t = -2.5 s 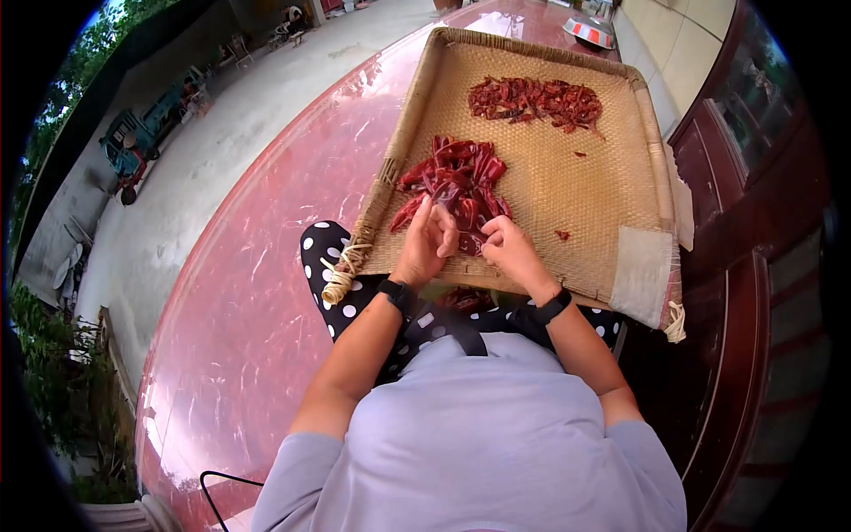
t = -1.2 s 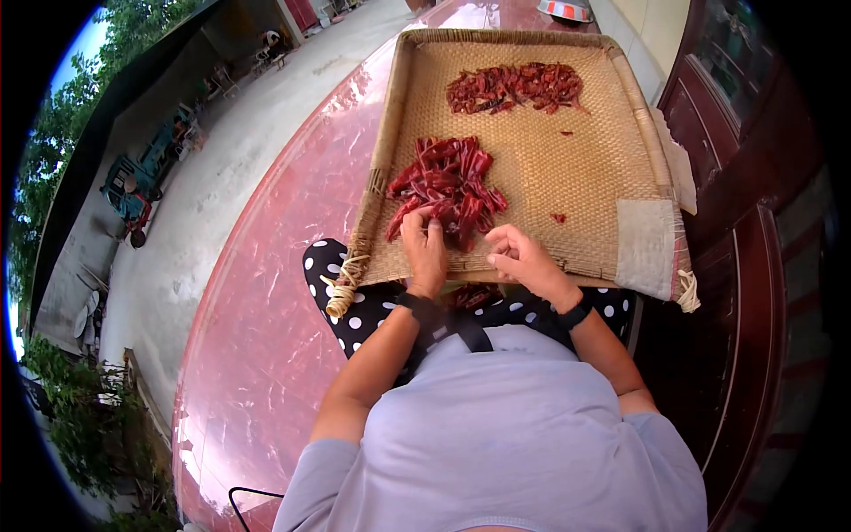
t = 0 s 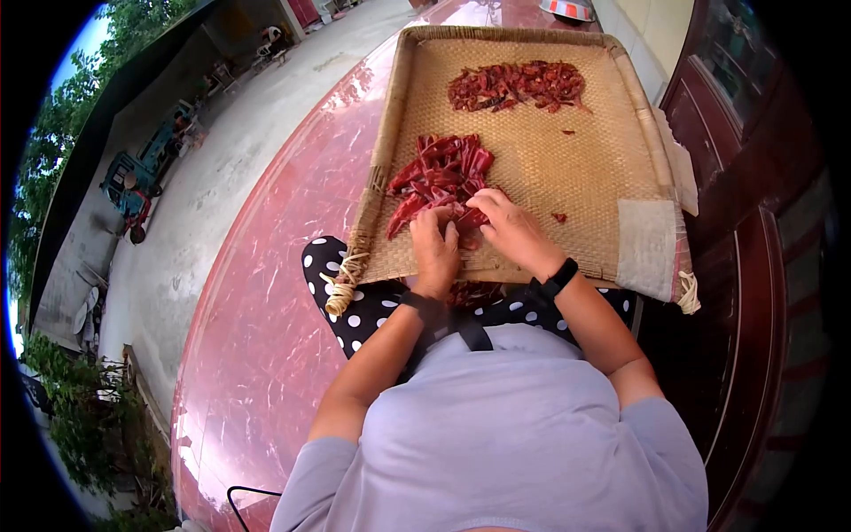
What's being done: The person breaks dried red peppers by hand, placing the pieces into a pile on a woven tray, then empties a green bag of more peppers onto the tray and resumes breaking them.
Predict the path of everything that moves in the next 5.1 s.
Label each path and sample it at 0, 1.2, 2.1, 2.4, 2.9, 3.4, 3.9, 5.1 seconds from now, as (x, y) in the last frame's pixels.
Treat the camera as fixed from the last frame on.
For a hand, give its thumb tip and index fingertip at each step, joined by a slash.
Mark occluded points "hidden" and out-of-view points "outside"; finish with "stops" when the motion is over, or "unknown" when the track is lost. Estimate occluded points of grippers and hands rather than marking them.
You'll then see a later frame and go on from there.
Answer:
wrinkled dried red pepper: hidden (484, 215) (479, 280) hidden hidden hidden hidden hidden
short red pepper piece: hidden (498, 196) (498, 196) (498, 196) (498, 196) (498, 193) (513, 205) hidden
left hand: (451, 225)/(448, 213) (442, 221)/(439, 216) (435, 216)/(437, 205) (445, 220)/(449, 212) (435, 226)/(434, 216) (441, 233)/(439, 211) (433, 215)/(433, 210) (441, 220)/(440, 212)
right hand: (486, 224)/(475, 204) (492, 228)/(497, 213) (506, 265)/(504, 260) (483, 261)/(485, 243) (482, 263)/(481, 250) (502, 217)/(501, 198) (511, 208)/(508, 198) (543, 225)/(540, 219)

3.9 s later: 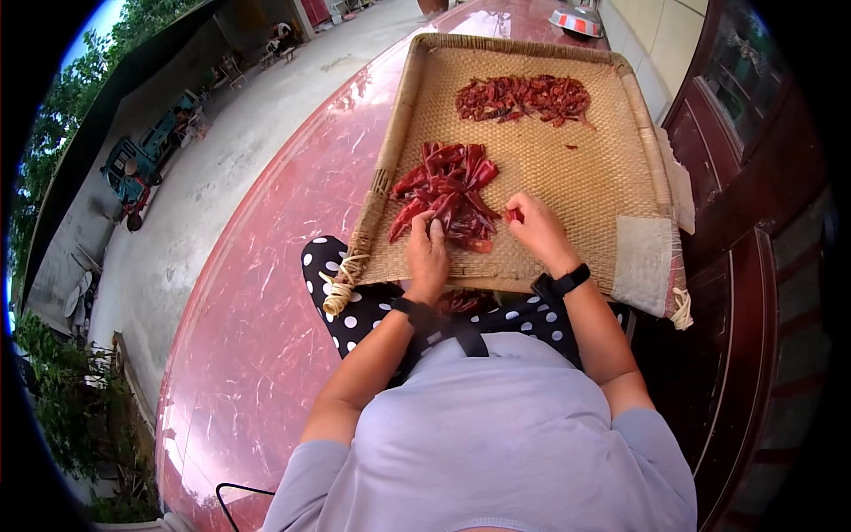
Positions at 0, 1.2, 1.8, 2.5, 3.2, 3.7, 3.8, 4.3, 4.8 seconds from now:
dried red pepper: hidden hidden hidden hidden (474, 245) (470, 248) (472, 249) (466, 286) hidden
left hand: (435, 221)/(435, 217) (443, 226)/(442, 219) (445, 227)/(443, 220) (454, 230)/(459, 223) (455, 248)/(454, 233) (466, 258)/(467, 244) (466, 257)/(468, 243) (437, 233)/(427, 214) (441, 224)/(429, 216)
right hand: (512, 219)/(510, 208) (542, 236)/(540, 230) (545, 236)/(541, 230) (480, 245)/(477, 229) (480, 290)/(478, 278) (488, 259)/(487, 248) (488, 260)/(487, 249) (486, 296)/(484, 288) (484, 300)/(483, 288)

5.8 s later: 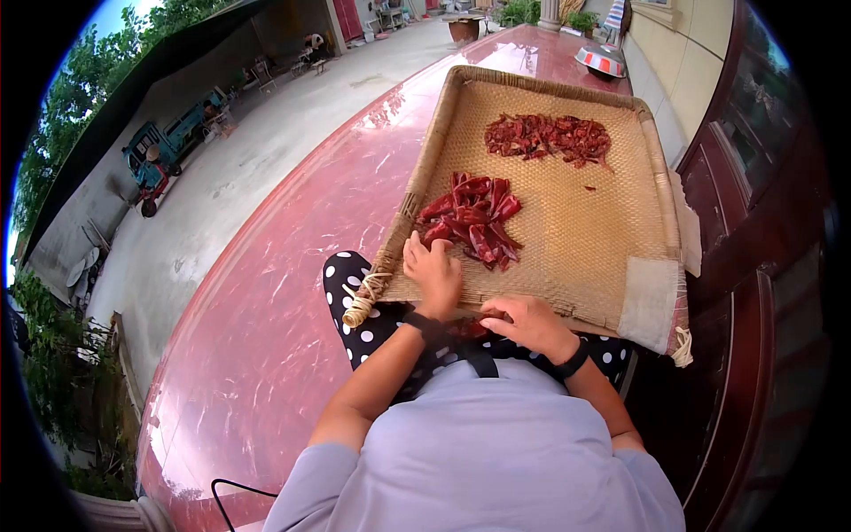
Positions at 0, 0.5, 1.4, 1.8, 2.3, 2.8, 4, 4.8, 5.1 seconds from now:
long dried red pepper: (435, 234) (480, 247) hidden hidden hidden hidden hidden hidden hidden
dried red pepper: hidden hidden hidden hidden (484, 293) (492, 325) hidden hidden hidden
dark dried red pepper: hidden hidden hidden hidden (491, 255) (491, 255) (474, 304) hidden hidden
left hand: (445, 258)/(441, 242) (470, 262)/(470, 243) (485, 319)/(493, 301) (475, 263)/(485, 247) (482, 291)/(477, 286) (488, 328)/(489, 317) (462, 304)/(471, 297) (475, 334)/(476, 329) (458, 254)/(466, 239)
right hand: (489, 320)/(490, 310) (518, 276)/(518, 260) (515, 287)/(508, 283) (514, 286)/(507, 283) (509, 292)/(504, 281) (507, 294)/(504, 293) (505, 272)/(514, 257) (494, 265)/(493, 260) (489, 269)/(488, 262)

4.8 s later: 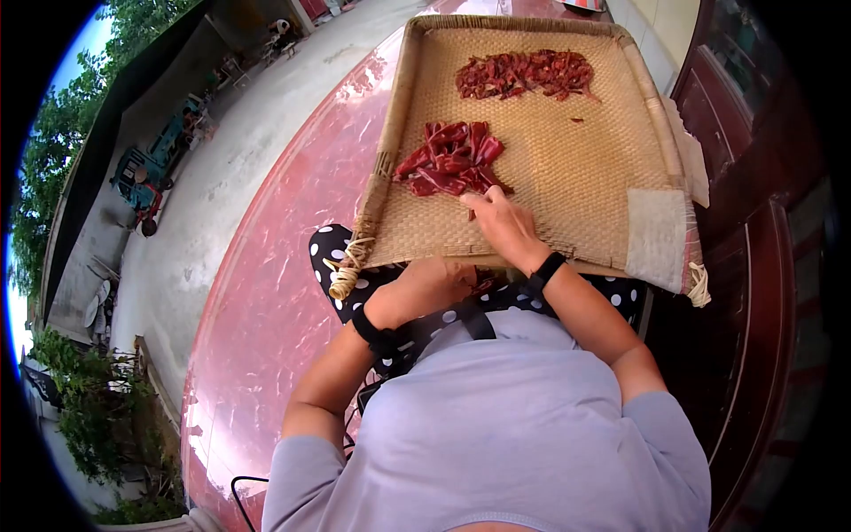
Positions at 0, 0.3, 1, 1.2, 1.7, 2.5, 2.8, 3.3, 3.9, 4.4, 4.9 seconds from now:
broad dried red pepper: hidden hidden (467, 206) (466, 216) (467, 263) hidden hidden hidden hidden hidden hidden
flat dried red pepper: hidden hidden hidden (433, 200) (433, 200) (433, 200) (433, 200) (440, 199) (480, 231) (486, 277) hidden
left hand: (466, 290)/(468, 285) (439, 207)/(445, 190) (453, 214)/(452, 205) (454, 213)/(460, 217) (454, 255)/(460, 256) (469, 298)/(475, 285) (431, 227)/(438, 212) (421, 204)/(425, 202) (467, 241)/(471, 235) (464, 271)/(469, 259) (458, 202)/(467, 188)
right hand: (479, 213)/(477, 207) (475, 218)/(473, 210) (479, 215)/(477, 196) (482, 218)/(475, 209) (485, 204)/(486, 179) (491, 204)/(487, 195) (513, 209)/(513, 195) (496, 209)/(492, 198) (500, 208)/(497, 213) (495, 219)/(490, 220) (494, 220)/(490, 219)

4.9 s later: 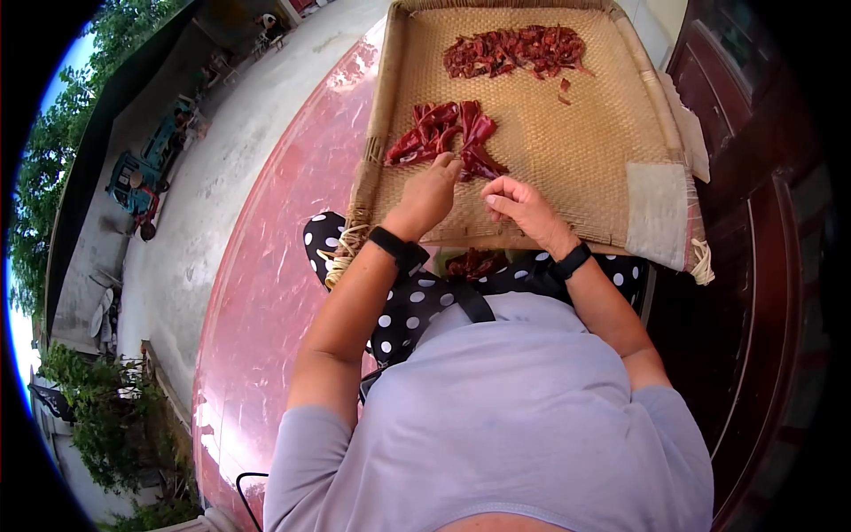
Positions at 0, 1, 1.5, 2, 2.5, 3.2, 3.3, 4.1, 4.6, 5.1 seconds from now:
wide dark red pepper: (459, 170) (475, 222) hidden hidden hidden hidden hidden hidden hidden hidden
dark dried red pepper: hidden (481, 164) (491, 170) (494, 176) (497, 182) hidden hidden hidden hidden hidden
pointed dried red pepper: hidden hidden hidden (476, 170) (474, 179) (456, 186) (477, 204) hidden hidden hidden
glossy dried red pepper: hidden (482, 130) (482, 130) (482, 130) (482, 130) (482, 130) (482, 130) (482, 130) (484, 126) (491, 145)
bunch of dried red peppers: (424, 133) (424, 133) (424, 133) (424, 133) (424, 133) (424, 133) (424, 133) (424, 133) (427, 140) (428, 153)
left hand: (450, 184)/(460, 168) (461, 194)/(463, 195) (465, 177)/(483, 154) (467, 180)/(460, 172) (464, 182)/(468, 177) (451, 196)/(457, 194) (468, 212)/(473, 207) (472, 239)/(478, 227) (482, 150)/(471, 103) (484, 170)/(481, 144)
right hand: (488, 199)/(484, 199) (490, 199)/(486, 200) (482, 228)/(483, 227) (503, 185)/(504, 172) (515, 177)/(507, 172) (485, 210)/(480, 199) (492, 196)/(489, 179) (500, 189)/(491, 189) (496, 198)/(490, 196) (491, 203)/(485, 200)

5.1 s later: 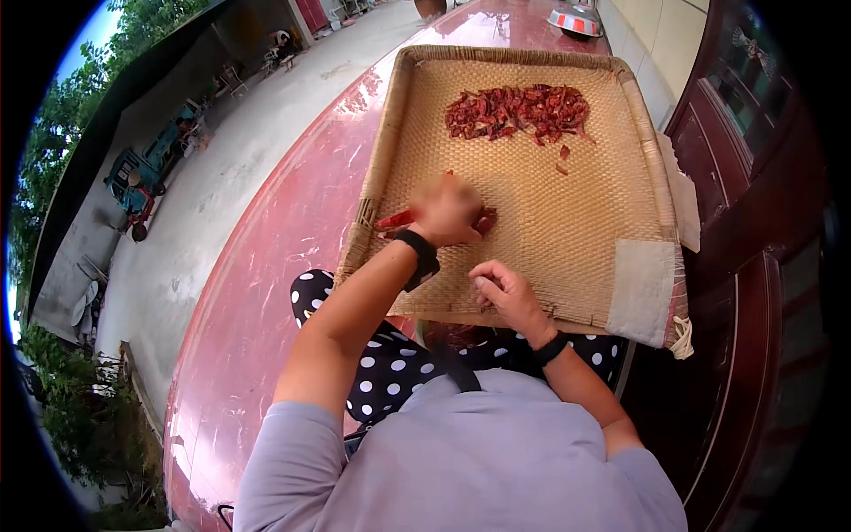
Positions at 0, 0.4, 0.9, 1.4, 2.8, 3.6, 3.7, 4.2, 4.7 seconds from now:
glossy dried red pepper: (484, 221) (477, 247) (476, 248) (477, 261) (470, 254) (465, 295) (459, 321) hidden hidden
left hand: (474, 242)/(474, 214) (470, 258)/(481, 219) (458, 251)/(458, 241) (465, 259)/(463, 251) (458, 300)/(459, 289) (449, 305)/(455, 296) (435, 329)/(440, 321) (440, 334)/(438, 324) (432, 245)/(431, 239)
right hand: (477, 283)/(472, 279) (487, 271)/(482, 262) (492, 263)/(498, 240) (491, 258)/(485, 251) (499, 258)/(491, 251) (496, 261)/(491, 253) (501, 258)/(495, 250) (498, 264)/(491, 254) (496, 264)/(490, 252)

